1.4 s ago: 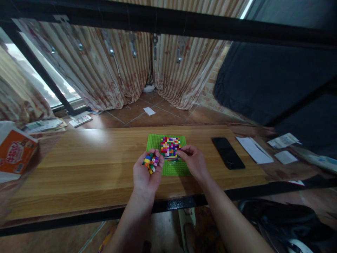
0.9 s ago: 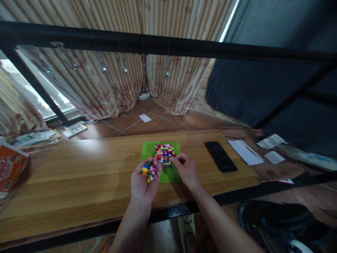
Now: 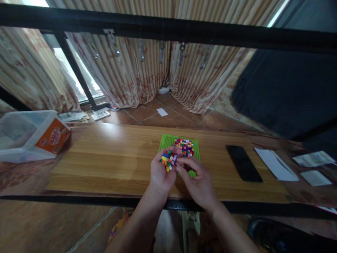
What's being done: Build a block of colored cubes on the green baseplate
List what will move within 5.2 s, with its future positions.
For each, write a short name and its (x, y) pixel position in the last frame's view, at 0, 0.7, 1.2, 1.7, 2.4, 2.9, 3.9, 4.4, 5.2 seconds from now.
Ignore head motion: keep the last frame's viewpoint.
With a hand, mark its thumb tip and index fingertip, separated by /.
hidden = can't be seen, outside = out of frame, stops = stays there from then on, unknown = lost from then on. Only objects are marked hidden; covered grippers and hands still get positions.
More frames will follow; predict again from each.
handful of small colored cubes: (168, 160) (169, 162) (164, 159) (164, 159) (167, 160) (170, 162) (163, 162) (165, 161) (161, 160)
small pink cube: hidden hidden hidden hidden hidden hidden (169, 171) (169, 174) (191, 155)
left hand: (166, 149)/(172, 149) (168, 151)/(173, 150) (162, 150)/(165, 149) (162, 150)/(165, 149) (165, 150)/(169, 149) (169, 151)/(174, 149) (163, 151)/(165, 152) (165, 152)/(165, 156) (160, 151)/(161, 152)
right hand: (180, 166)/(176, 163) (176, 166)/(172, 167) (198, 156)/(196, 156) (192, 153)/(193, 153) (192, 154)/(194, 152) (180, 162)/(173, 155) (172, 174)/(168, 174) (173, 176)/(168, 177) (192, 157)/(192, 155)

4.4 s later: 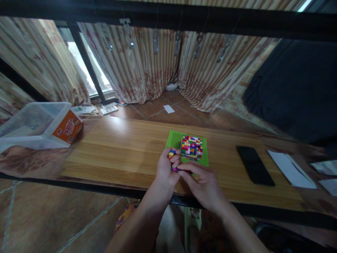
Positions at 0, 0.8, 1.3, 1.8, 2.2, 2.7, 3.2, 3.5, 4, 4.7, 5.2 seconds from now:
small pink cube: (176, 169) (199, 152) (198, 154) hidden hidden hidden hidden hidden hidden hidden hidden
right hand: (181, 172)/(175, 172) (200, 155)/(200, 153) (198, 155)/(198, 153) (198, 155)/(198, 154) (196, 154)/(197, 154) (180, 169)/(179, 166) (178, 171)/(174, 174) (179, 174)/(175, 176) (208, 156)/(205, 154) (199, 155)/(200, 153) (199, 154)/(200, 153)

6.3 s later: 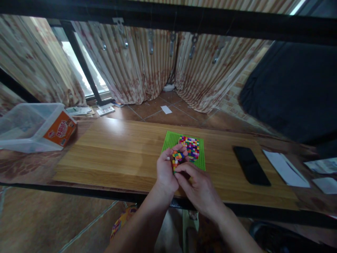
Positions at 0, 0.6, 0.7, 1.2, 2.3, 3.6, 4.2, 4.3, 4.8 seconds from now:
handful of small colored cubes: (177, 159) (169, 160) (169, 159) (169, 159) (159, 151) (160, 152) (162, 151) (162, 150) (163, 154)
small blue cube: hidden hidden hidden hidden hidden hidden (168, 145) (169, 144) (175, 143)
small yellow cube: hidden hidden hidden hidden hidden hidden (164, 146) (165, 145) (171, 143)
left hand: (172, 149)/(180, 147) (167, 148)/(171, 148) (167, 148)/(171, 148) (168, 149)/(171, 148) (157, 144)/(161, 140) (157, 145)/(160, 138) (158, 139)/(163, 133) (159, 138)/(164, 133) (163, 138)/(167, 144)
right hand: (178, 174)/(174, 174) (201, 157)/(199, 156) (200, 156)/(197, 156) (198, 156)/(199, 155) (179, 150)/(181, 139) (191, 140)/(184, 136) (165, 149)/(160, 145) (166, 148)/(162, 145) (171, 145)/(167, 141)

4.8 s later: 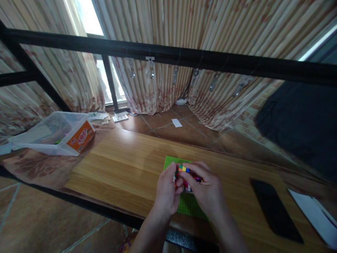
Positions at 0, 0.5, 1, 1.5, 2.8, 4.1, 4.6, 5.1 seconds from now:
small blue cube: (188, 170) (194, 168) (198, 166) (184, 165) hidden hidden hidden hidden
small yellow cube: (184, 169) (185, 170) (172, 164) (171, 164) (180, 168) (190, 166) stops
left hand: (176, 163)/(180, 169) (186, 166)/(184, 177) (175, 162)/(174, 168) (173, 162)/(173, 168) (180, 166)/(178, 173) (179, 164)/(179, 169) stops
right hand: (184, 172)/(180, 167) (185, 171)/(183, 169) (199, 167)/(196, 164) (187, 165)/(185, 166) (183, 169)/(181, 163) (192, 167)/(190, 165) (191, 168)/(190, 168) (190, 168)/(188, 167)

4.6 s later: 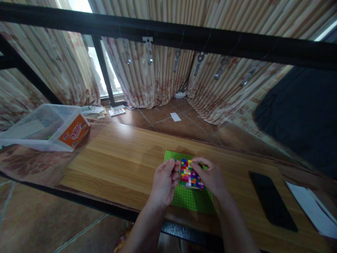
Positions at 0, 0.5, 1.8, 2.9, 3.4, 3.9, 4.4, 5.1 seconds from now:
left hand: (179, 159)/(179, 164) (179, 160)/(180, 165) (190, 164)/(189, 173) (179, 160)/(180, 166) (180, 160)/(182, 166) (182, 159)/(184, 167) (186, 161)/(186, 172) (178, 164)/(181, 164)
right hand: (192, 163)/(190, 163) (190, 162)/(188, 162) (192, 165)/(182, 163) (189, 163)/(188, 161) (188, 163)/(188, 161) (193, 162)/(191, 157) (188, 164)/(185, 165) (200, 161)/(195, 160)

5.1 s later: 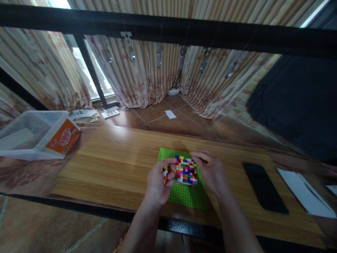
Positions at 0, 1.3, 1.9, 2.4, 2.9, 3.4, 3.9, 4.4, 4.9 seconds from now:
handful of small colored cubes: (166, 174) (168, 172) (168, 171) (169, 171) (167, 173) (170, 174) (179, 170) (178, 174) (178, 180)
small orange cube: hidden hidden (181, 161) (189, 161) (187, 160) hidden hidden hidden hidden
left hand: (170, 162)/(174, 161) (174, 161)/(176, 162) (178, 161)/(180, 158) (170, 156)/(176, 162) (167, 159)/(175, 160) (177, 162)/(180, 161) (186, 160)/(185, 162) (184, 160)/(182, 167) (188, 166)/(183, 172)
right hand: (193, 157)/(189, 156) (188, 159)/(188, 151) (184, 162)/(181, 163) (190, 159)/(189, 161) (188, 159)/(187, 161) (188, 159)/(185, 160) (186, 164)/(180, 162) (188, 164)/(187, 164) (190, 166)/(187, 167)

